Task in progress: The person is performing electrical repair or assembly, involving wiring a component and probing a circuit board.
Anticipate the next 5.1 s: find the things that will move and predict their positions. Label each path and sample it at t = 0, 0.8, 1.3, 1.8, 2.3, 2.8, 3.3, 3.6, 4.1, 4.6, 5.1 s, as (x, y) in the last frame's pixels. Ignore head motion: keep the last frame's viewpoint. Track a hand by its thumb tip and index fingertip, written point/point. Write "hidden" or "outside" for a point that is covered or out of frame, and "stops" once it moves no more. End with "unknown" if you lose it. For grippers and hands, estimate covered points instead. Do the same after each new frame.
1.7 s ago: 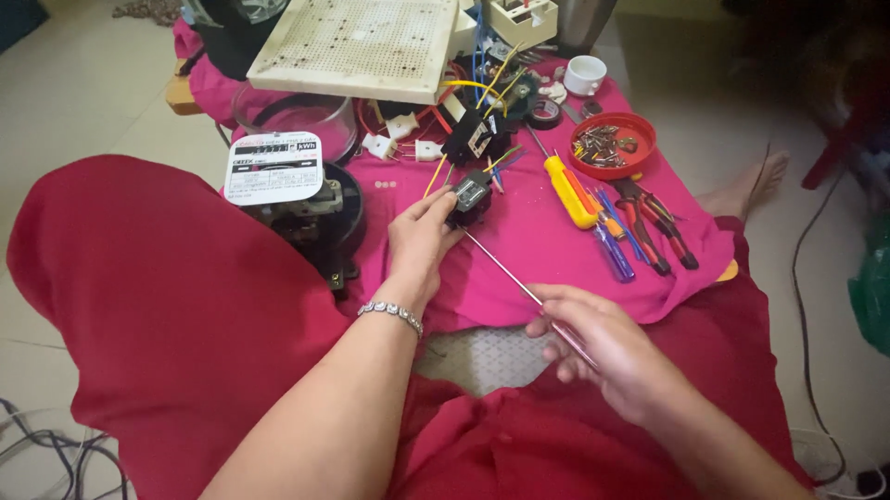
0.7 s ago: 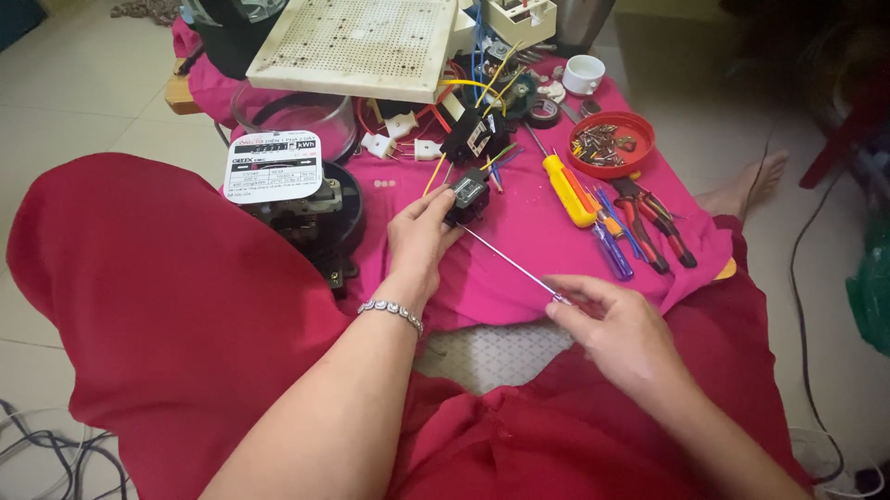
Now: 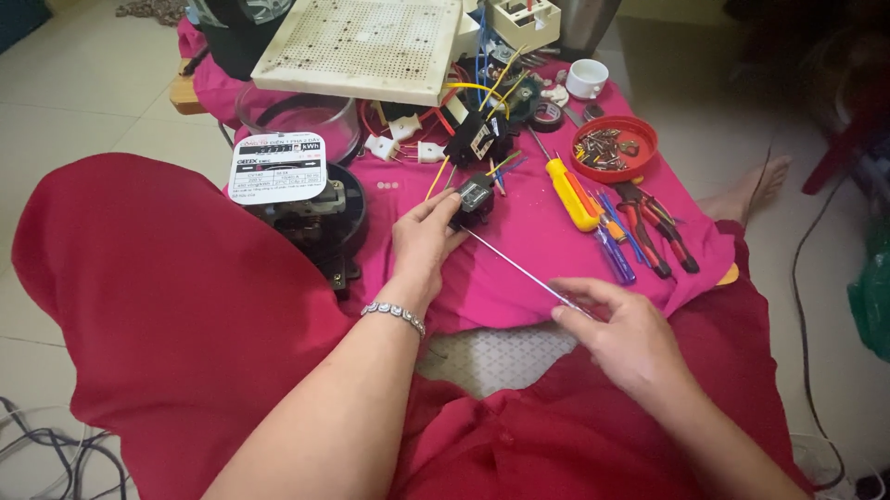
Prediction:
long red-handled screwdriver: (547, 287) (546, 285) (547, 288) (550, 285) (552, 283) (558, 283) (621, 249) (660, 229) (631, 227) stops
small black electrical component with wire leads: (473, 199) (475, 199) (476, 201) (473, 199) (476, 201) (483, 207) (471, 194) (479, 201) (498, 211) (492, 218) (491, 224)
left hand: (459, 196)/(450, 189) (463, 199)/(454, 192) (463, 196)/(454, 190) (450, 195)/(452, 192) (454, 195)/(455, 194) (464, 199)/(462, 196) (441, 195)/(455, 198) (446, 201)/(460, 204) (467, 216)/(478, 201) (468, 214)/(480, 212) (473, 221)/(475, 209)
right hand: (557, 320)/(555, 287) (559, 308)/(558, 280) (565, 302)/(551, 292) (560, 313)/(556, 284) (563, 317)/(558, 279) (572, 312)/(564, 294) (633, 291)/(618, 282) (660, 265)/(656, 261) (633, 242)/(636, 226) (630, 241)/(626, 226) (629, 253)/(642, 249)

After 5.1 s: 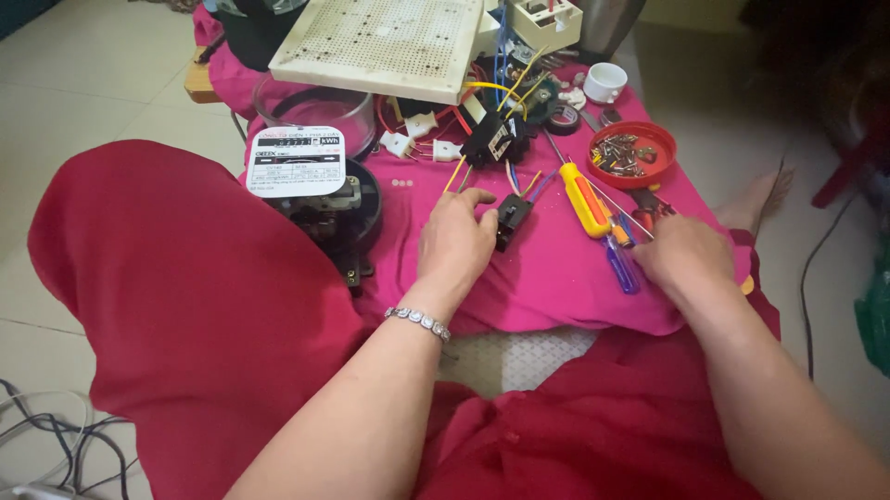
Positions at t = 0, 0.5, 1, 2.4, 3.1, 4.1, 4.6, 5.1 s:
long red-handled screwdriver: (644, 231) (660, 197) (547, 211) (528, 240) (526, 241) (533, 245) (593, 232) (542, 192)
short blue wire: hidden (622, 204) (515, 226) (491, 258) (484, 254) (484, 256) (475, 255) (497, 204)
short blue wire: hidden (631, 230) (522, 249) (514, 266) (513, 266) (528, 266) (536, 253) (536, 253)
left hand: (491, 217)/(493, 205) (493, 197)/(494, 188) (504, 191)/(497, 192) (497, 219)/(491, 207) (492, 209)/(488, 208) (483, 204)/(481, 204) (486, 199)/(479, 196) (504, 215)/(499, 205)
right hand: (644, 254)/(657, 250) (631, 222)/(628, 235) (516, 233)/(526, 240) (501, 253)/(503, 257) (504, 257)/(505, 262) (512, 260)/(512, 265) (564, 246)/(570, 239) (517, 205)/(517, 212)

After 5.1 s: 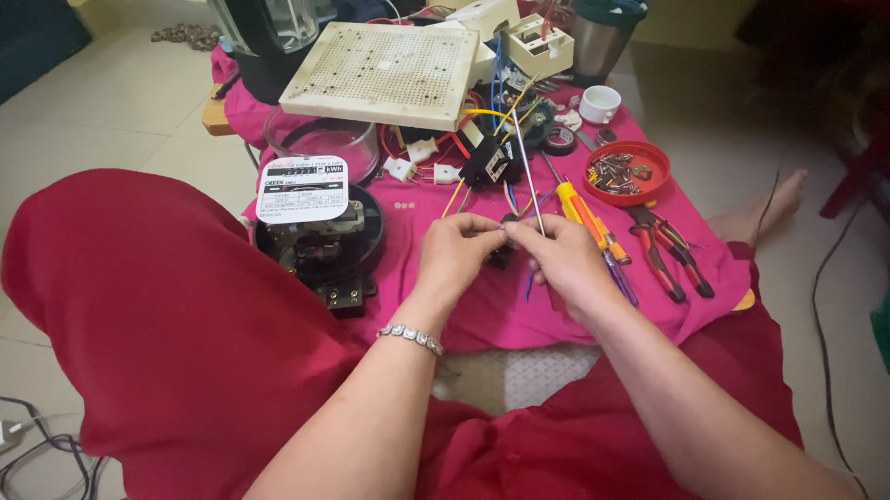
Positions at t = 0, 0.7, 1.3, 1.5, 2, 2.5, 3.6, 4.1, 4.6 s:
long red-handled screwdriver: (538, 217) (547, 223) (557, 216) (538, 222) (518, 224) (519, 232) (572, 215) (573, 214) (564, 212)
small black electrical component with wire leads: (505, 242) (505, 242) (505, 242) (505, 242) (494, 245) (488, 251) (523, 223) stops
short blue wire: (495, 229) (491, 228) (488, 227) (467, 227) (454, 230) (452, 226) (484, 233) stops
left hand: (503, 240)/(497, 230) (514, 257)/(511, 249) (490, 238)/(488, 233) (470, 237)/(472, 234) (445, 245)/(460, 233) (442, 242)/(453, 226) (474, 239)/(471, 234) (473, 242)/(472, 243) (471, 246)/(474, 248)
right hand: (514, 230)/(515, 237) (526, 242)/(524, 251) (531, 229)/(537, 231) (510, 215)/(547, 214) (479, 236)/(514, 226) (480, 263)/(515, 226) (524, 212)/(545, 209) (519, 216)/(546, 204) (509, 223)/(541, 202)

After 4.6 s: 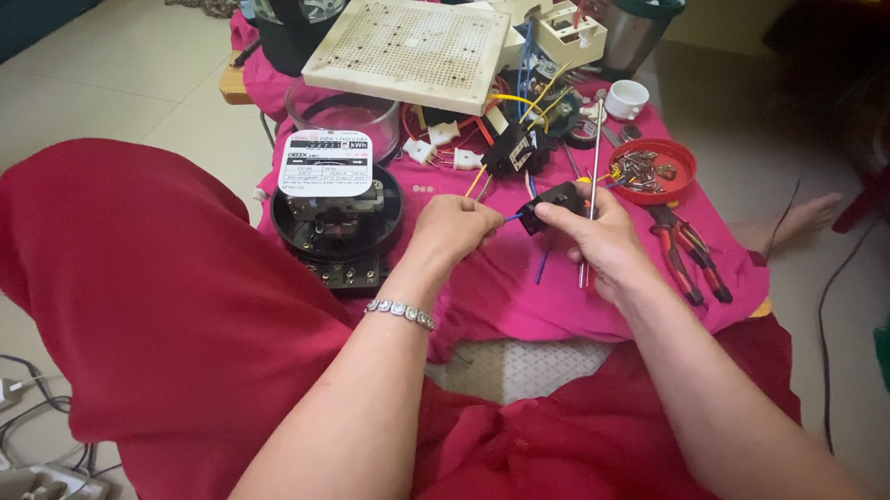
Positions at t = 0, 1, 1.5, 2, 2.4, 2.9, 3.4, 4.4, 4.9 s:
long red-handled screwdriver: (592, 203) (580, 208) (566, 213) (554, 217) (549, 216) (553, 205) (554, 209) (547, 217) (555, 216)
small black electrical component with wire leads: (551, 207) (540, 209) (527, 219) (525, 219) (522, 221) (525, 225) (526, 225) (520, 223) (515, 222)
left hand: (494, 231)/(495, 234) (486, 228)/(489, 232) (488, 230)/(489, 227) (488, 237)/(489, 221) (485, 236)/(491, 221) (483, 237)/(490, 219) (488, 239)/(492, 218) (479, 229)/(487, 215) (478, 231)/(483, 216)
right hand: (536, 210)/(568, 191) (524, 216)/(564, 194) (511, 227)/(548, 203) (514, 236)/(547, 195) (514, 241)/(546, 207) (512, 242)/(548, 216) (511, 237)/(546, 217) (509, 235)/(543, 211) (536, 246)/(551, 210)

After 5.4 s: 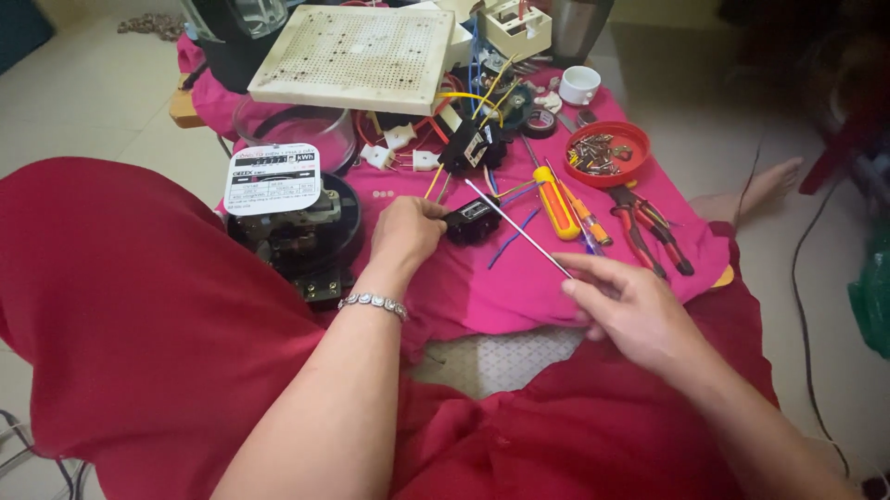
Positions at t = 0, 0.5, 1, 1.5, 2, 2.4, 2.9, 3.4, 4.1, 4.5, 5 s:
long red-handled screwdriver: (548, 257) (545, 291) (545, 295) (537, 290) (537, 292) (539, 294) (536, 295) (534, 295) (537, 301) (536, 295) (539, 294)
right hand: (572, 289)/(562, 261) (571, 343)/(561, 300) (568, 329)/(557, 299) (555, 320)/(544, 290) (554, 322)/(542, 288) (564, 299)/(537, 294) (549, 313)/(539, 297) (548, 309)/(544, 300) (562, 299)/(534, 313) (559, 302)/(541, 311) (558, 303)/(548, 297)

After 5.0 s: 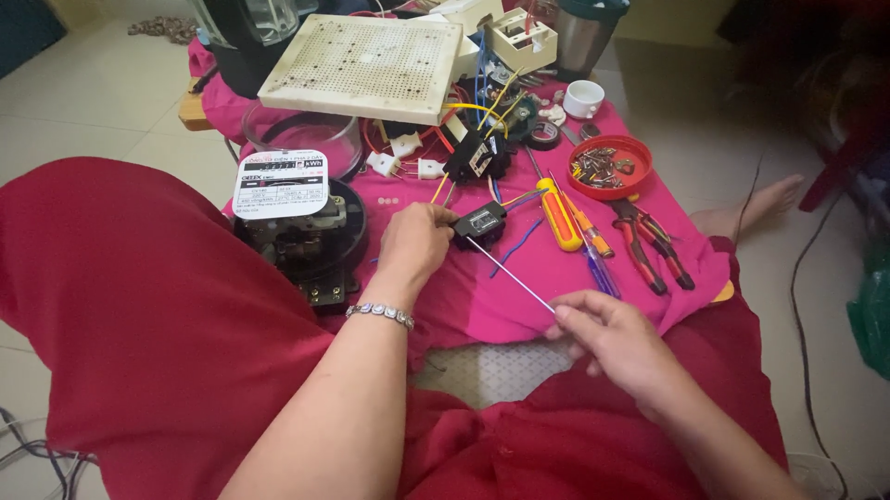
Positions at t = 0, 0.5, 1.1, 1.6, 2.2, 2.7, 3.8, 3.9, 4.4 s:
right hand: (563, 312)/(553, 306) (562, 314)/(549, 312) (566, 310)/(548, 317) (550, 319)/(544, 308) (545, 311)/(530, 318) (544, 317)/(529, 311) (543, 325)/(539, 306) (544, 325)/(532, 307) (541, 322)/(529, 305)

